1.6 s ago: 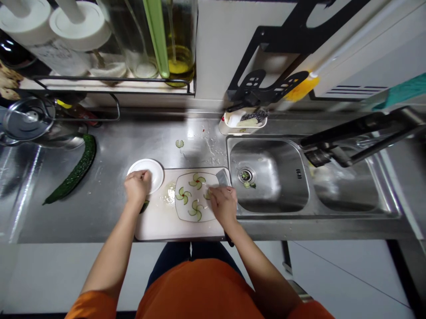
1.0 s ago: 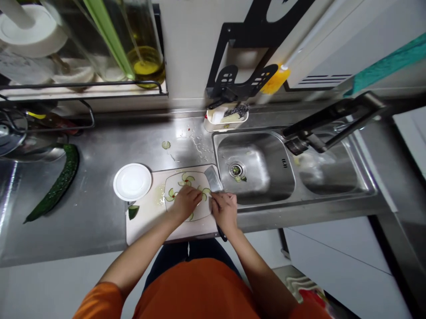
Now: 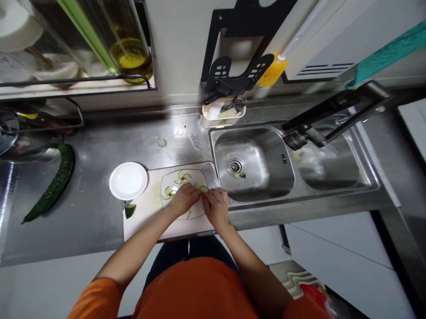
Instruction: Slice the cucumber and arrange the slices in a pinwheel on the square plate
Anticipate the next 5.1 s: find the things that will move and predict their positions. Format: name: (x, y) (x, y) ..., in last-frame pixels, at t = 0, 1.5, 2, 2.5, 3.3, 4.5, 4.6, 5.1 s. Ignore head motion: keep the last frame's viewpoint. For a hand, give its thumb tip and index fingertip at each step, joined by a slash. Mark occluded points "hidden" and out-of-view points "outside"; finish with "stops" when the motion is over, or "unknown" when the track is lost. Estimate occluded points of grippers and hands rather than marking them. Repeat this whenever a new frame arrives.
left hand: (200, 195)/(199, 196) (198, 193)/(199, 193) (199, 193)/(199, 194) (197, 193)/(198, 192) (171, 194)/(171, 189) (176, 209)/(179, 203) (179, 211)/(182, 206) (182, 212)/(185, 209)
right hand: (206, 196)/(201, 194) (206, 196)/(202, 193) (204, 195)/(200, 193) (205, 195)/(201, 192) (191, 140)/(190, 143) (188, 201)/(187, 203) (188, 205)/(187, 206) (187, 207)/(186, 208)

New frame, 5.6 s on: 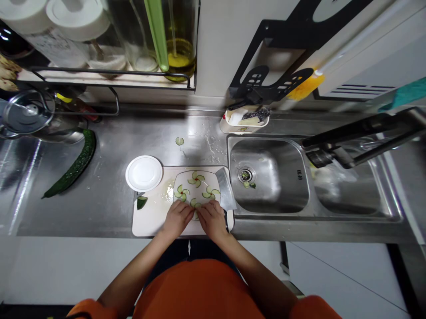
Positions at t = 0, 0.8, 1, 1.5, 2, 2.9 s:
left hand: (193, 211)/(194, 210) (181, 209)/(182, 203) (171, 206)/(169, 198) (181, 208)/(177, 201) (181, 210)/(177, 204) (170, 213)/(168, 203)
right hand: (199, 211)/(196, 209) (212, 210)/(208, 207) (222, 207)/(220, 199) (220, 203)/(218, 198) (221, 202)/(218, 202) (208, 209)/(214, 194)

